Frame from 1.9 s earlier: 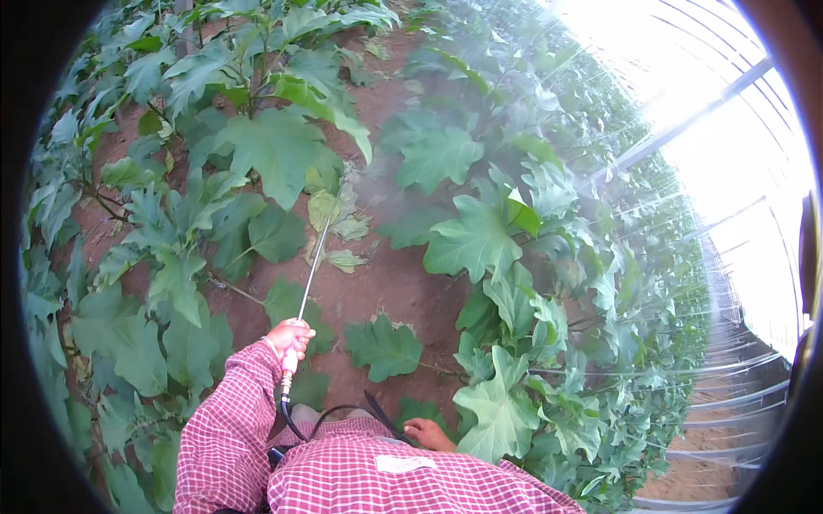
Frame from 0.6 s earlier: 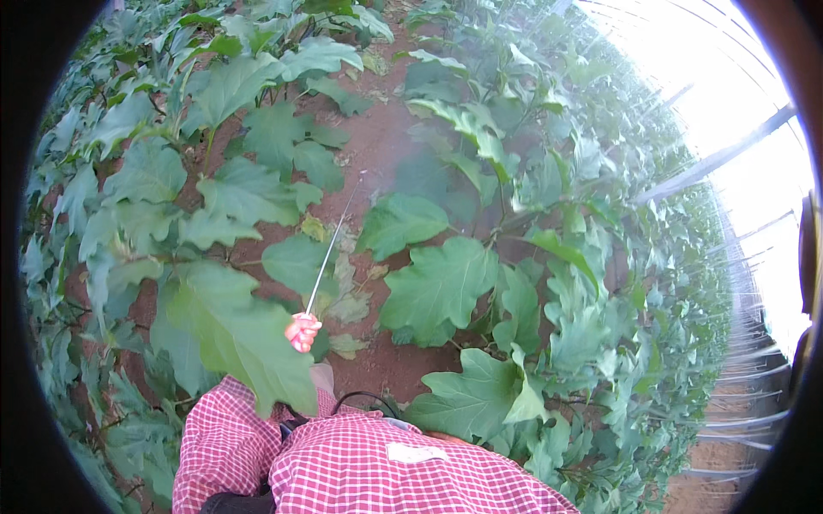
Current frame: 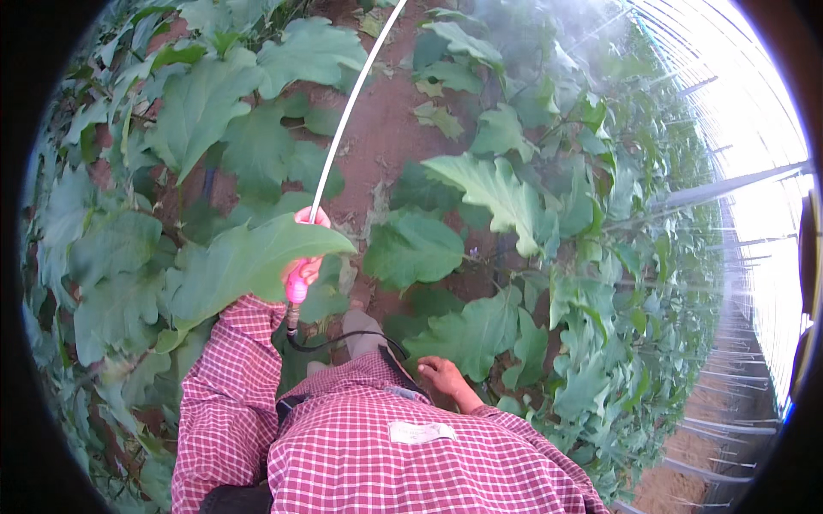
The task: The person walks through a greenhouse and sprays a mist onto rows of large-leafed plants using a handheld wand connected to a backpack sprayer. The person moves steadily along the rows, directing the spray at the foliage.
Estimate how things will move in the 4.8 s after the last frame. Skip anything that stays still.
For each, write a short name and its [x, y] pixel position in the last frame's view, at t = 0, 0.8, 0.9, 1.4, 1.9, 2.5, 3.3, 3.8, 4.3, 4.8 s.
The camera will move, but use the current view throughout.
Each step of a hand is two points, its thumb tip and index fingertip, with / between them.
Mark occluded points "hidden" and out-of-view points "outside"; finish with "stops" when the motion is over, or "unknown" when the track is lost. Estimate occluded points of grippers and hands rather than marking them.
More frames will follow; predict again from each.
metal spray wand with pink handle: [331, 157] [337, 104] [352, 58] outside [373, 10] outside outside outside outside outside
left hand: [325, 243]/[321, 233] [332, 137]/[326, 136] [333, 102]/[328, 101] outside [375, 27]/[370, 26] outside outside outside outside outside
right hand: [420, 368]/[420, 362] [416, 253]/[415, 256] [415, 229]/[415, 234] [411, 139]/[411, 144] [437, 100]/[436, 107] [433, 75]/[431, 79] [431, 17]/[430, 23] outside/[444, 3] outside outside

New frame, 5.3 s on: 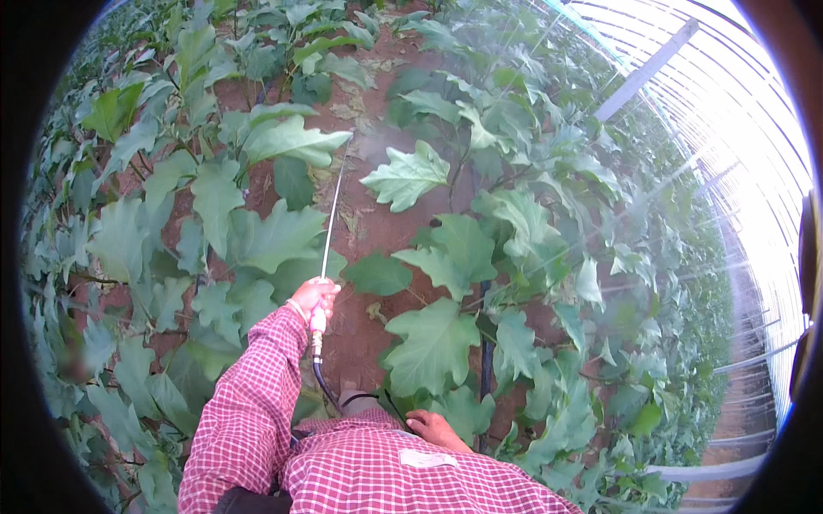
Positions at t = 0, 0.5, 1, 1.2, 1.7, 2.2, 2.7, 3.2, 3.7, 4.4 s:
metal spray wand with pink handle: [328, 244] [356, 92] [339, 102] [335, 115] [376, 28] [386, 21] [364, 55] outside outside [385, 1]
left hand: [337, 288]/[329, 287] [356, 171]/[346, 166] [345, 135]/[339, 134] [339, 139]/[334, 139] [372, 62]/[367, 62] [388, 45]/[383, 44] [369, 62]/[364, 62] [383, 8]/[379, 8] [393, 9]/[390, 9] [385, 8]/[383, 9]
right hand: [409, 422]/[408, 416] [413, 373]/[414, 368] [383, 247]/[383, 250] [384, 226]/[384, 230] [408, 154]/[407, 160] [415, 133]/[414, 139] [410, 109]/[411, 116] [403, 66]/[404, 72] [418, 52]/[419, 58] [412, 39]/[413, 45]

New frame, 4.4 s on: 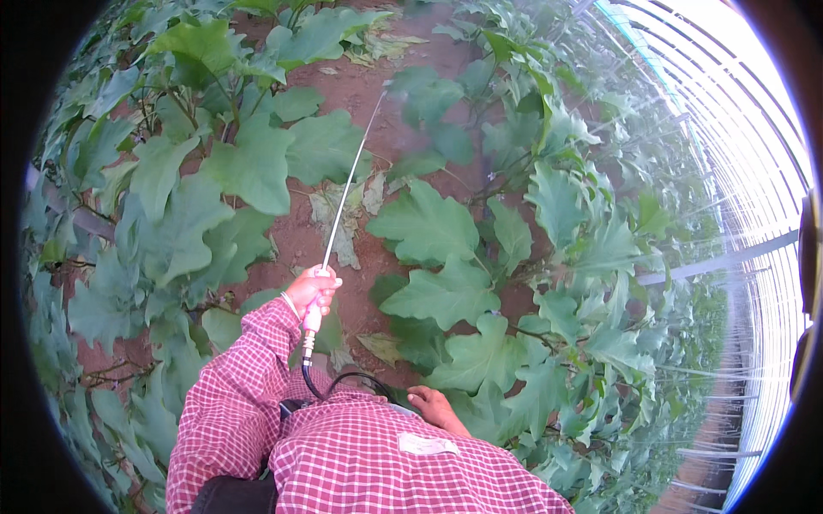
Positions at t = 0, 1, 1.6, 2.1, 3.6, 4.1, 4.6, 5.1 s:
metal spray wand with pink handle: [337, 221] [356, 105] outside [390, 12] outside outside outside outside
left hand: [339, 283]/[332, 280] [365, 129]/[357, 128] [410, 35]/[404, 34] [397, 24]/[391, 24] outside outside outside outside
right hand: [410, 398]/[411, 392] [402, 267]/[402, 268] [432, 179]/[431, 185] [424, 95]/[424, 102] [454, 45]/[455, 53] [442, 19]/[443, 25] [438, 11]/[438, 18] [437, 8]/[437, 14]

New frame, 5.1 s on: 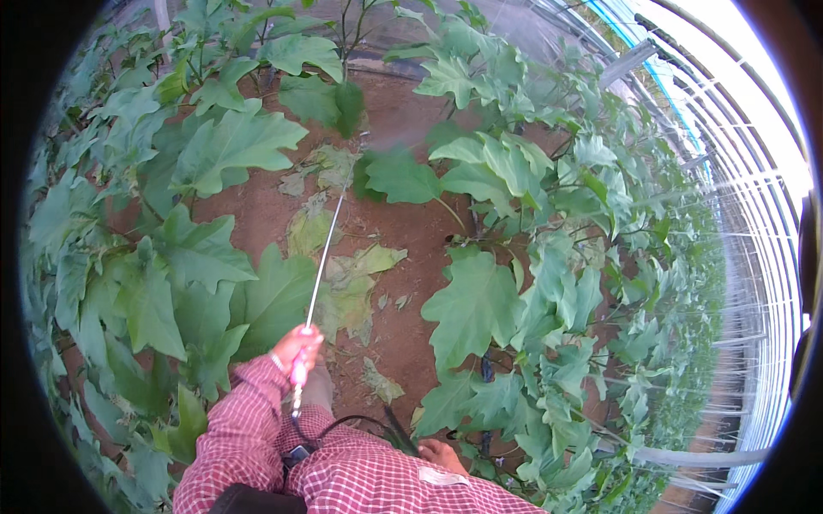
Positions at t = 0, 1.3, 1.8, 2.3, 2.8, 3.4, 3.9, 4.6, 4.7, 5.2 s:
metal spray wand with pink handle: [318, 280] outside outside [332, 478] [258, 246] [439, 102] [416, 141] [394, 157] [416, 174] [362, 127]
left hand: [319, 336]/[314, 334] outside outside outside [297, 348]/[291, 348] [379, 302]/[373, 279] [331, 313]/[325, 302] [301, 326]/[293, 318] [300, 323]/[293, 315] [295, 310]/[286, 302]
right hand: [420, 448]/[422, 445] outside outside [390, 511]/[383, 496] [305, 441]/[302, 400] [403, 303]/[406, 298] [391, 199]/[395, 207] [389, 200]/[393, 210] [417, 237]/[424, 246] [372, 162]/[380, 174]

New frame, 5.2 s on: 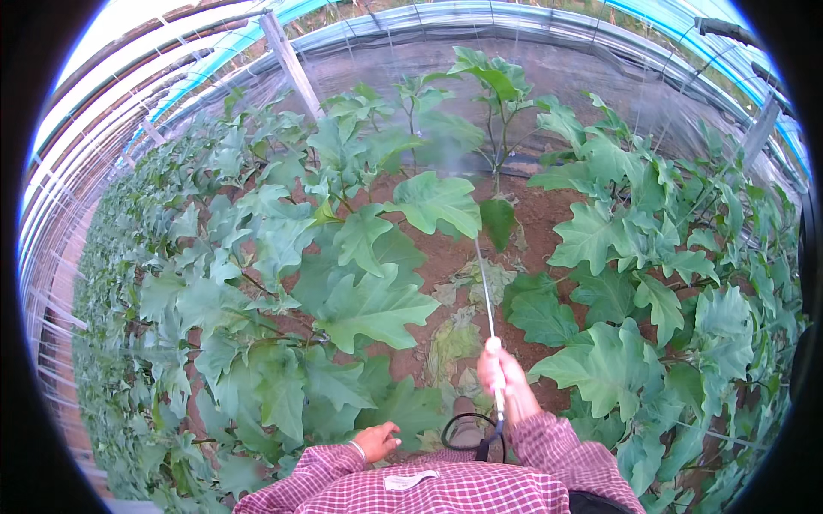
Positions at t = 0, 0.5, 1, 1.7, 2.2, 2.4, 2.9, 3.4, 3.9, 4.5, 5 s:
metal spray wand with pink handle: [489, 308] [469, 282] [453, 301] [466, 315] [475, 379] [480, 432] [435, 510] outside outside outside hidden
left hand: [399, 443]/[396, 432] [389, 447]/[386, 436] [390, 457]/[387, 447] [384, 467]/[382, 455] [368, 501]/[370, 489] outside/[371, 504] outside outside outside outside outside
right hand: [492, 346]/[497, 358] [457, 299]/[461, 310] [453, 328]/[459, 335] [449, 381]/[454, 385] [436, 474]/[443, 475] [437, 508]/[443, 510] outside outside outside outside outside

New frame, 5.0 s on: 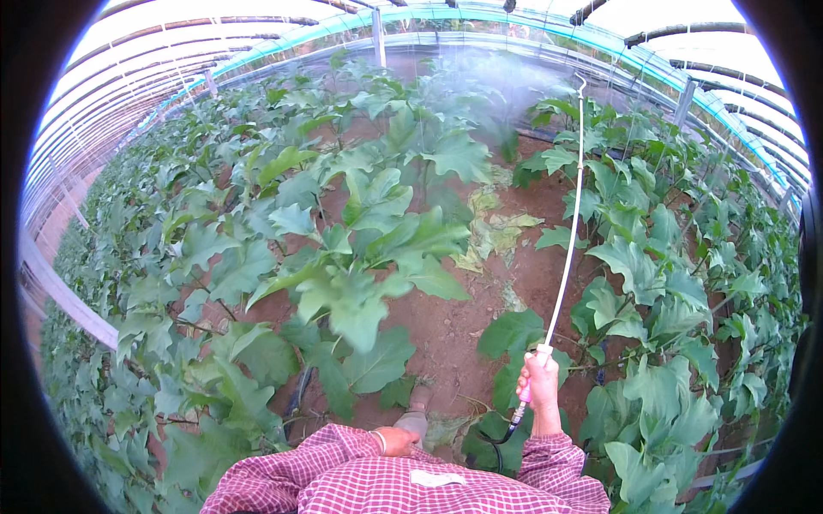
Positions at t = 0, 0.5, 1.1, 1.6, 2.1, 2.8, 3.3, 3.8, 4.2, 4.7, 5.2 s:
metal spray wand with pink handle: [571, 247] [513, 376] [470, 483] outside outside outside hidden outside hidden hidden hidden
left hand: [412, 451]/[417, 439] [385, 497]/[387, 484] outside outside outside outside unknown
right hand: [528, 356]/[531, 358] [483, 448]/[488, 449] outside outside outside outside unknown

